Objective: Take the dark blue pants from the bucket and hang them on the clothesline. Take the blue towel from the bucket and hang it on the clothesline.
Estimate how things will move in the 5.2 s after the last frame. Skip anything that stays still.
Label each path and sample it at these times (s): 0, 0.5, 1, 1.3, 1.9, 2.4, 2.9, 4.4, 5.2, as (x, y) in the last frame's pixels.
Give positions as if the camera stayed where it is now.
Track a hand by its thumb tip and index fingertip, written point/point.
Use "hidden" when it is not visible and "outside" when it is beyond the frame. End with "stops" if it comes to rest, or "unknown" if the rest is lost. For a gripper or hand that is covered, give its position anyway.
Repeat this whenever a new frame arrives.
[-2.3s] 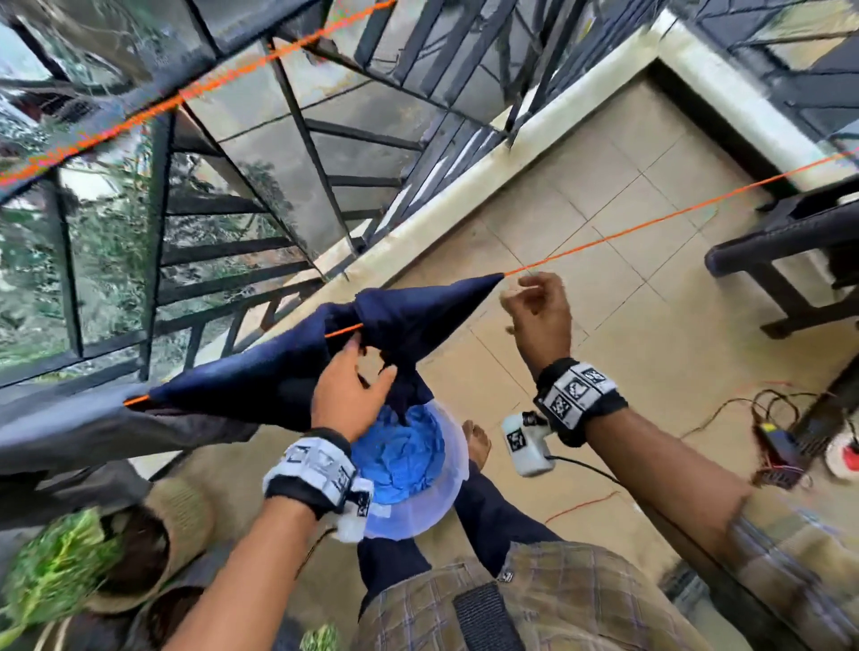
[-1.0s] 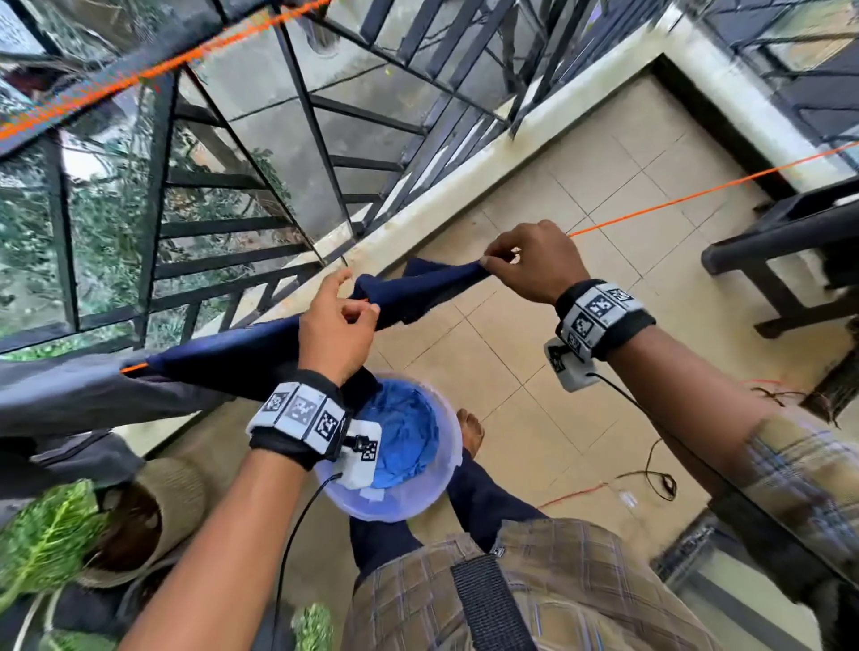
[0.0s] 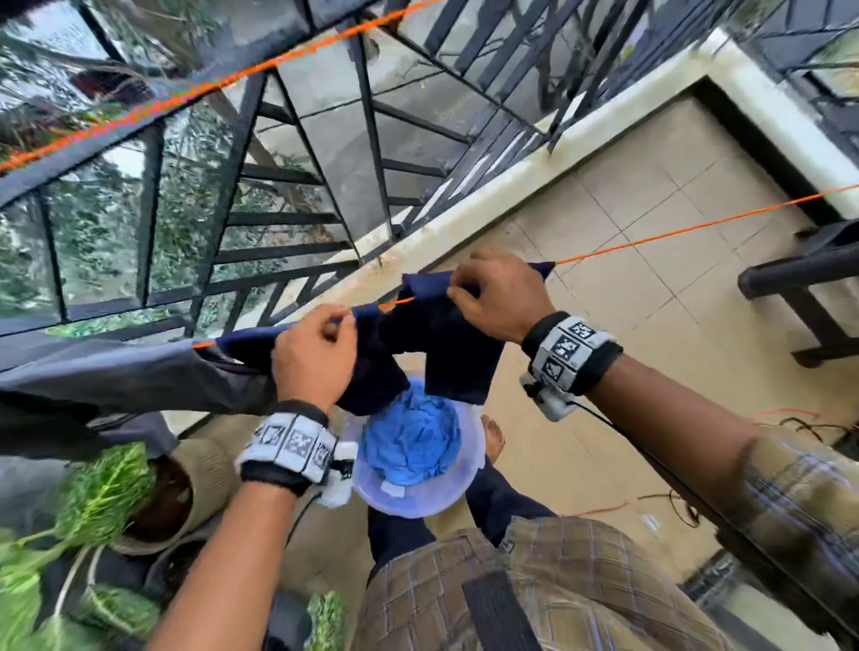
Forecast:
dark blue pants: (389, 333) (304, 349) (248, 344) (268, 345) (331, 327) (340, 310) (335, 301) (398, 421) (398, 421)
left hand: (350, 318)/(351, 317) (269, 365)/(254, 354) (211, 298)/(202, 308) (218, 295)/(203, 291) (320, 412)/(322, 377) (318, 369)/(308, 331) (310, 349)/(295, 318) (357, 490)/(343, 465) (359, 490)/(345, 464)
right hand: (453, 291)/(458, 292) (360, 324)/(378, 333) (355, 247)/(374, 269) (354, 257)/(371, 259) (363, 401)/(359, 381) (353, 353)/(350, 322) (340, 324)/(347, 307) (404, 462)/(402, 449) (394, 451)/(399, 454)

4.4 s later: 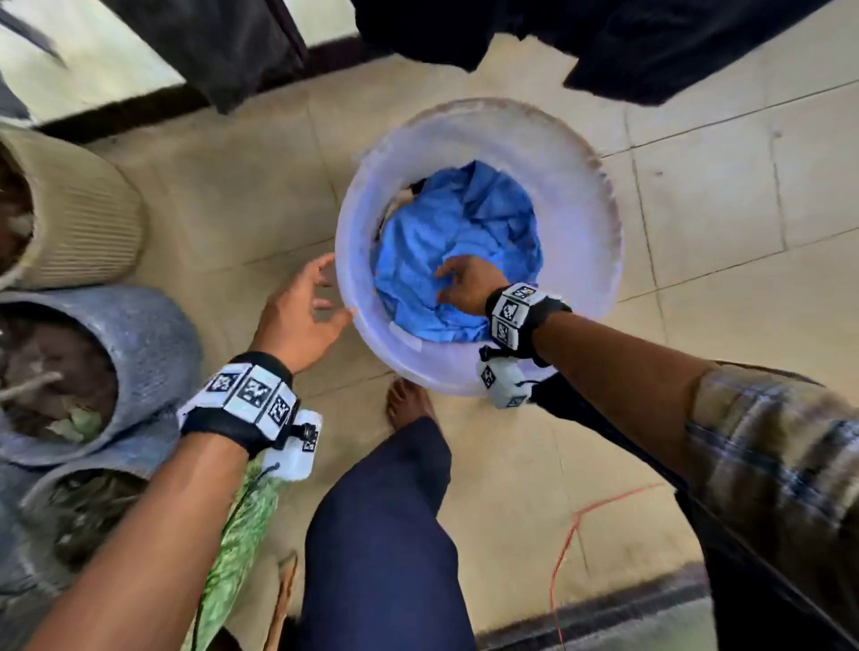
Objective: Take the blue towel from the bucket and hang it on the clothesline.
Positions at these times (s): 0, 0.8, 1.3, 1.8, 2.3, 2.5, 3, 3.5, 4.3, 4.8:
blue towel: (456, 248) (449, 248) (549, 174) hidden (647, 211) (670, 266) (631, 210) outside hidden hidden
left hand: (350, 311)/(335, 258) (355, 313)/(339, 257) (437, 396)/(403, 268) (552, 443)/(514, 316) (528, 265)/(487, 272) (593, 184)/(524, 188) (527, 84)/(461, 83) (445, 185)/(355, 309) unknown
right hand: (439, 300)/(438, 280) (432, 273)/(437, 282) (514, 243)/(555, 272) outside outside (733, 316)/(667, 203) (657, 307)/(641, 312) outside (682, 285)/(582, 285) unknown

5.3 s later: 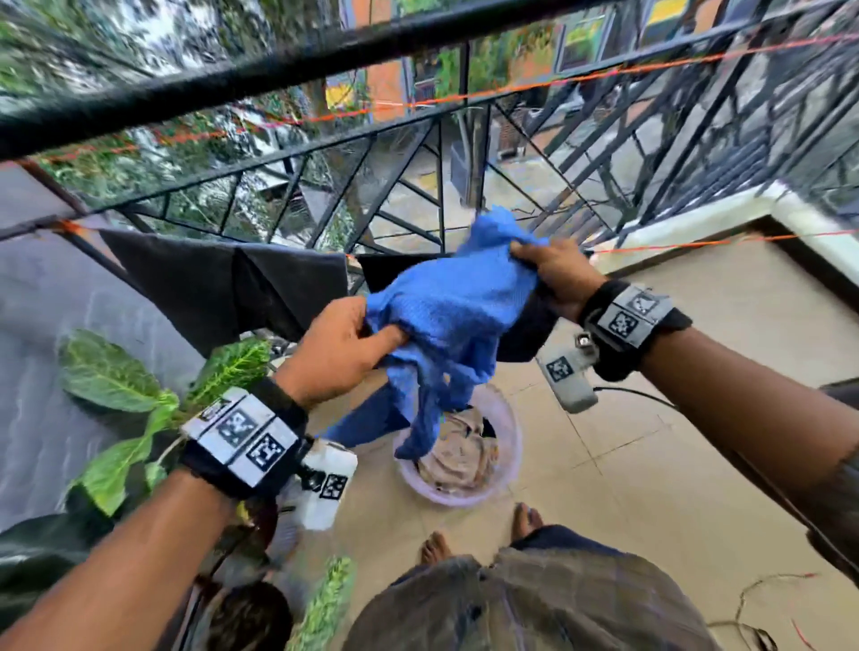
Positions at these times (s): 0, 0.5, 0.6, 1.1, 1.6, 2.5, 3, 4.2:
blue towel: (443, 322) (468, 391) (476, 382) (501, 360) (451, 368) (422, 354) (443, 282) (479, 372)
left hand: (411, 329)/(415, 329) (449, 294)/(449, 302) (467, 288)/(466, 300) (466, 373)/(422, 386) (374, 318)/(366, 360) (313, 303)/(329, 302) (485, 376)/(445, 329) (427, 297)/(439, 293)
right hand: (507, 251)/(507, 252) (488, 336)/(498, 335) (501, 373)/(488, 356) (530, 317)/(536, 319) (489, 312)/(498, 313) (460, 329)/(478, 338) (451, 196)/(451, 193) (514, 323)/(568, 328)

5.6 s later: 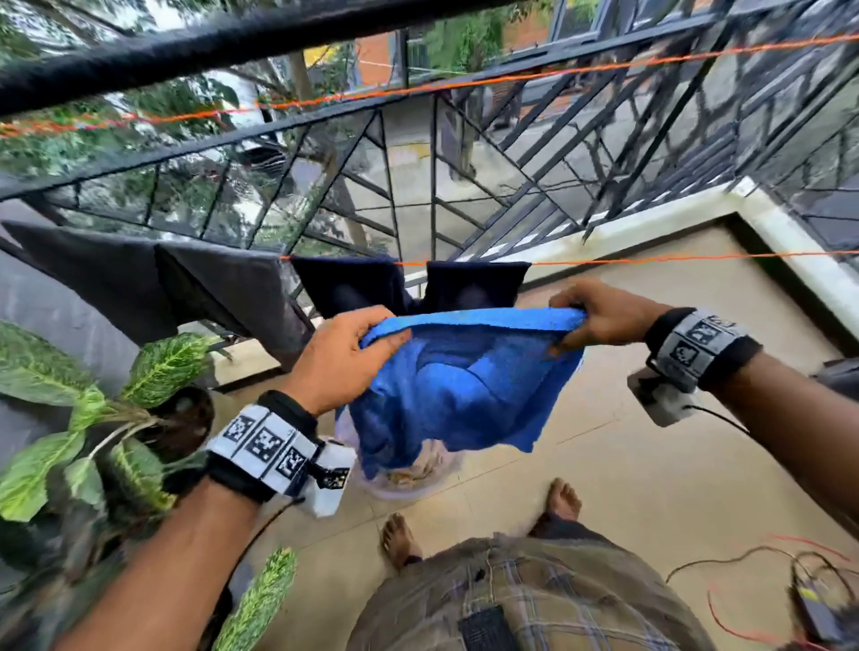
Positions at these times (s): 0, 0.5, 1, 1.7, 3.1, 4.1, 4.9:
blue towel: (456, 378) (674, 316) outside (614, 251) (671, 272) (696, 296) (716, 270)
left hand: (410, 334)/(395, 348) (697, 266)/(670, 287) outside (545, 286)/(552, 283) (556, 269)/(554, 271) (569, 284)/(569, 276) (578, 262)/(567, 272)
right hand: (549, 357)/(565, 338) (769, 275)/(769, 269) outside (592, 179)/(573, 180) (847, 205)/(836, 222) (819, 263)/(824, 273) outside

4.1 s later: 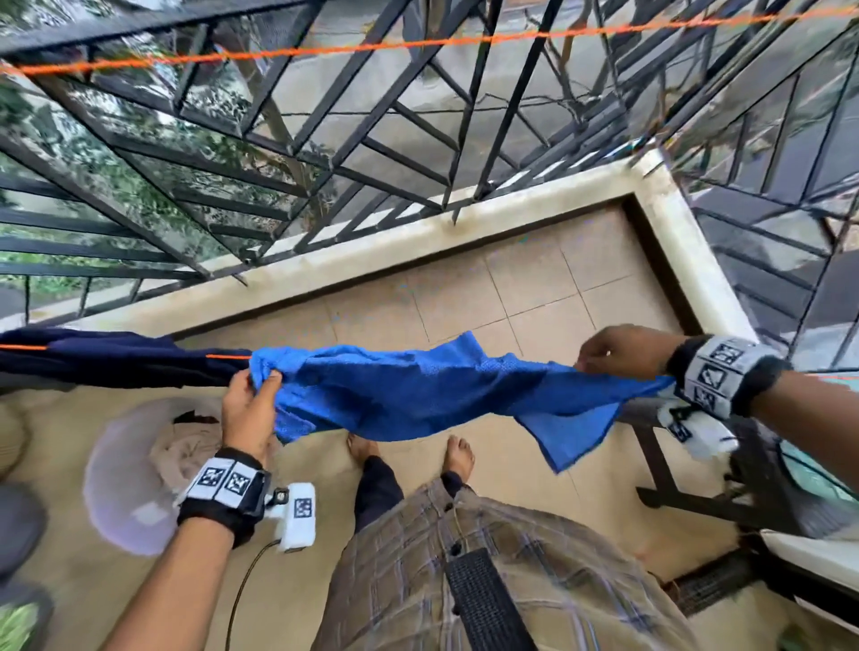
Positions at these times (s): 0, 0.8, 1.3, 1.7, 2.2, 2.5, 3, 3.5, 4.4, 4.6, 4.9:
blue towel: (443, 389) (478, 352) (454, 374) (462, 368) (455, 353) (421, 371) (421, 371) (389, 365) (413, 366) (425, 368) (447, 371)
left hand: (272, 373)/(270, 364) (279, 348)/(284, 348) (310, 369)/(319, 363) (285, 353)/(289, 347) (298, 331)/(302, 328) (250, 380)/(252, 363) (286, 383)/(271, 371) (222, 373)/(227, 375) (288, 367)/(293, 351) (287, 363)/(296, 358) (283, 346)/(285, 346)
right hand: (580, 368)/(587, 377) (676, 293)/(677, 301) (627, 379)/(620, 377) (652, 336)/(645, 336) (588, 345)/(586, 338) (539, 346)/(537, 340) (333, 325)/(309, 318) (251, 327)/(256, 327) (589, 360)/(590, 352) (610, 385)/(600, 375) (656, 355)/(644, 352)

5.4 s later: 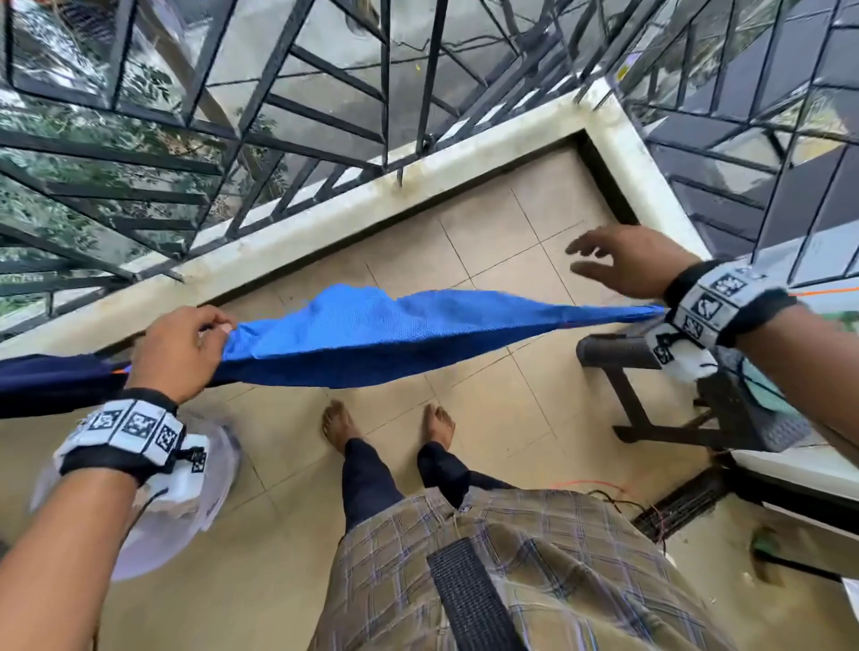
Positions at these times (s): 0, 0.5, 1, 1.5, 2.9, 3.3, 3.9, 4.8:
blue towel: (416, 336) (411, 354) (419, 335) (393, 358) (393, 342) (383, 378) (412, 348) (420, 363)
left hand: (222, 331)/(232, 332) (210, 366)/(223, 360) (210, 334)/(220, 331) (189, 372)/(196, 357) (134, 325)/(142, 322) (166, 344)/(175, 339) (125, 372)/(135, 361) (175, 369)/(195, 348)
right hand: (575, 269)/(571, 257) (614, 320)/(606, 318) (626, 277)/(615, 277) (562, 327)/(556, 321) (565, 282)/(567, 276) (547, 283)/(555, 268) (669, 308)/(651, 307) (677, 318)/(668, 312)

